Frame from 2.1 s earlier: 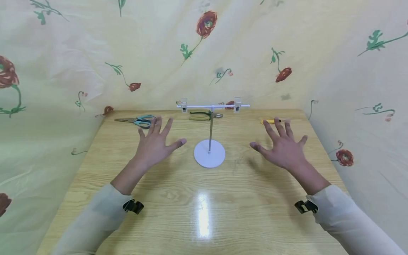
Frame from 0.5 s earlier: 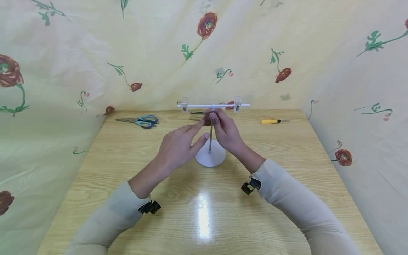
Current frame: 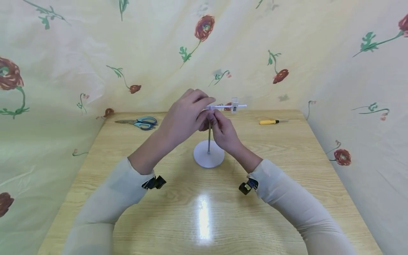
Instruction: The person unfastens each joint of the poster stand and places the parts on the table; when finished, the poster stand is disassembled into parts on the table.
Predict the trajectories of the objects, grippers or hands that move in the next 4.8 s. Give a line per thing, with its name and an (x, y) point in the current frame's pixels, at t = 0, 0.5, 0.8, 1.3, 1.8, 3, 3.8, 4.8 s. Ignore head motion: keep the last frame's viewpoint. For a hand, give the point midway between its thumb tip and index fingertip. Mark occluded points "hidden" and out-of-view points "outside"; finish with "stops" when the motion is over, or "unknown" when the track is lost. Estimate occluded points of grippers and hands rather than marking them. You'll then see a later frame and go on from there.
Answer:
white crossbar with clear clips: (210, 107) (211, 107) (211, 107) (211, 107) (211, 108) (212, 107) (209, 82) (159, 109)
left hand: (219, 107) (221, 108) (222, 108) (222, 109) (221, 108) (219, 108) (220, 85) (170, 107)

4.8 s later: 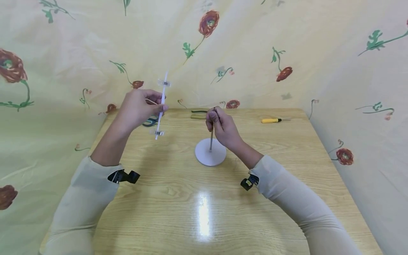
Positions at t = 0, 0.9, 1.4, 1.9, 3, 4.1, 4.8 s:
white crossbar with clear clips: (162, 106) (154, 148) (152, 152) stops
left hand: (173, 104) (163, 142) (161, 146) (160, 148) (161, 142) (216, 149) (216, 151)
right hand: (215, 117) (214, 116) (214, 117) (214, 117) (214, 118) (214, 119) (214, 136)

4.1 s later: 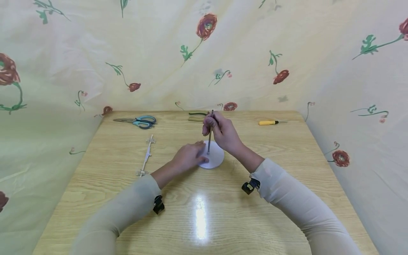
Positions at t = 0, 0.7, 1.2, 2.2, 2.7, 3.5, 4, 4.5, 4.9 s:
right hand: (212, 122) (212, 139) (211, 145) (210, 145) (209, 145) (213, 145) (212, 147) (210, 145) (208, 140)

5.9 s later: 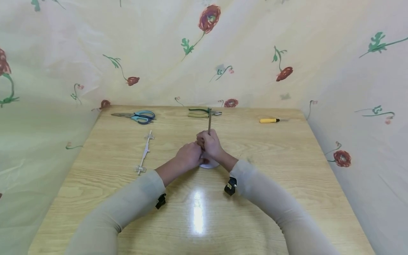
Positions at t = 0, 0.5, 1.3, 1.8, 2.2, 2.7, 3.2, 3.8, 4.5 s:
left hand: (211, 159) (212, 159) (216, 156) (216, 156) (216, 154) stops

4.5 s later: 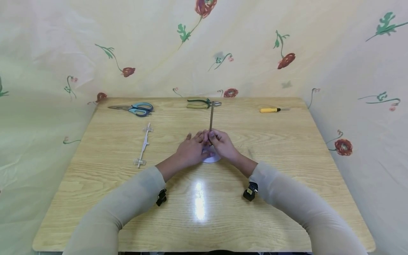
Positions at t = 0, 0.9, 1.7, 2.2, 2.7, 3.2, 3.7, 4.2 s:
metal rod: (211, 125) (211, 125) (212, 126) (212, 124) (224, 105) (240, 82) (246, 107) (252, 130)

